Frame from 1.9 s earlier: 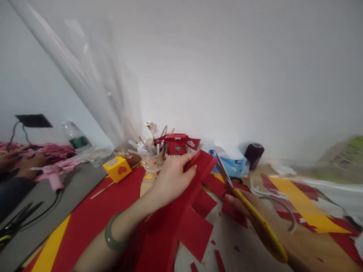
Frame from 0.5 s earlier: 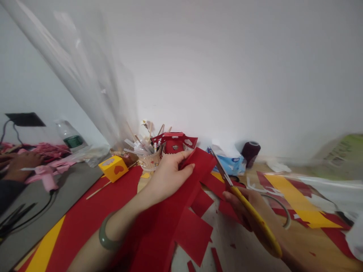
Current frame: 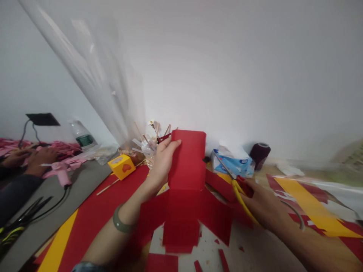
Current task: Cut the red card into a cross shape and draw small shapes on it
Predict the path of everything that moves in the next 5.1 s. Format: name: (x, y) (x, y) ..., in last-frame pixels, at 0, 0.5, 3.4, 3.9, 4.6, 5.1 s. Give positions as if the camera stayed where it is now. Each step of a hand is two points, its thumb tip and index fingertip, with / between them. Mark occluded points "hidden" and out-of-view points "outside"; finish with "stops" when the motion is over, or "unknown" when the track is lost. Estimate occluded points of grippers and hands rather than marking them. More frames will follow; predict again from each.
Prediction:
red cross-shaped card: (185, 202) (190, 186) hidden hidden (226, 231) (224, 233)
scissors with red and yellow handles: (234, 181) (230, 199) (231, 191) stops
square red card offcut: (162, 263) (162, 263) (178, 205) stops
left hand: (183, 139)/(181, 143) (166, 136)/(165, 137) (221, 260)/(227, 233) unknown

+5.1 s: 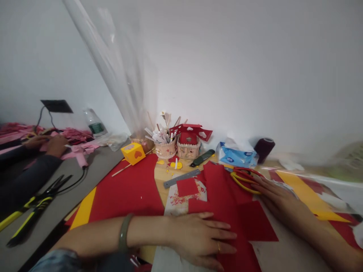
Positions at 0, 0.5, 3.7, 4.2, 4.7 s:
red cross-shaped card: (226, 215) (224, 213) (223, 216) (224, 220) (224, 202)
left hand: (224, 270)/(236, 249) (168, 149)/(169, 150) outside outside (201, 220)/(213, 233)
right hand: (261, 195)/(249, 183) (266, 196)/(259, 185) unknown

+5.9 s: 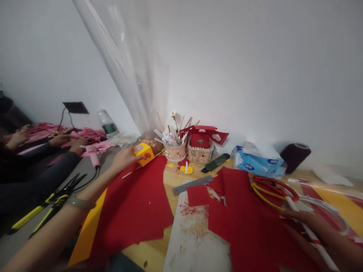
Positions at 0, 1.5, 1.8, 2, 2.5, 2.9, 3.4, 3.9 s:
white marker with red band: hidden hidden hidden hidden (308, 220) (337, 227) (319, 233) (299, 241)
small white marker cap: hidden (144, 185) (144, 185) (147, 188) (189, 185) (209, 183) (210, 188) (202, 170)
left hand: (145, 156)/(137, 151) (151, 155)/(141, 144) (145, 173)/(139, 166) (146, 187)/(146, 182) (186, 188)/(189, 187) (206, 186)/(210, 186) (205, 189)/(211, 189) (204, 171)/(202, 168)

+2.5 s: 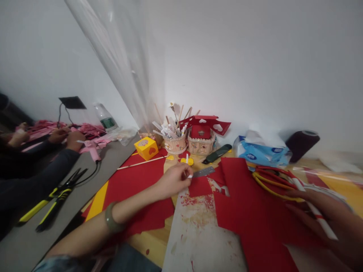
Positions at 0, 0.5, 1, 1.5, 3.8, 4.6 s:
red cross-shaped card: (250, 210) (250, 210) (250, 210) (250, 210) (250, 210) (258, 223)
white marker with red band: (313, 208) (347, 214) (327, 221) (305, 229) (341, 247) (338, 236)
small white marker cap: (190, 176) (209, 174) (210, 179) (202, 161) hidden (197, 160)
left hand: (187, 179)/(190, 178) (207, 177)/(212, 177) (206, 180)/(212, 179) (206, 162)/(203, 159) (201, 163)/(200, 156) (248, 255)/(246, 237)
right hand: (286, 205)/(281, 196) (318, 202)/(305, 195) unknown

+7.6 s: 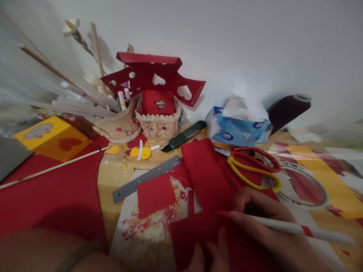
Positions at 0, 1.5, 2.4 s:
white marker with red band: (286, 227) (281, 245) (274, 233)
left hand: (207, 250)/(218, 241) (208, 262)/(215, 259) (221, 264)/(220, 262)
right hand: (225, 206)/(241, 219) (223, 212)/(239, 233) (224, 208)/(244, 228)

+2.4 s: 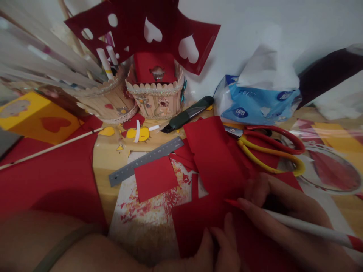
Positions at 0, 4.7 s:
red cross-shaped card: (238, 212) outside
small white marker cap: (154, 128) (177, 141)
left hand: (228, 247)/(226, 244) (175, 145)/(186, 133)

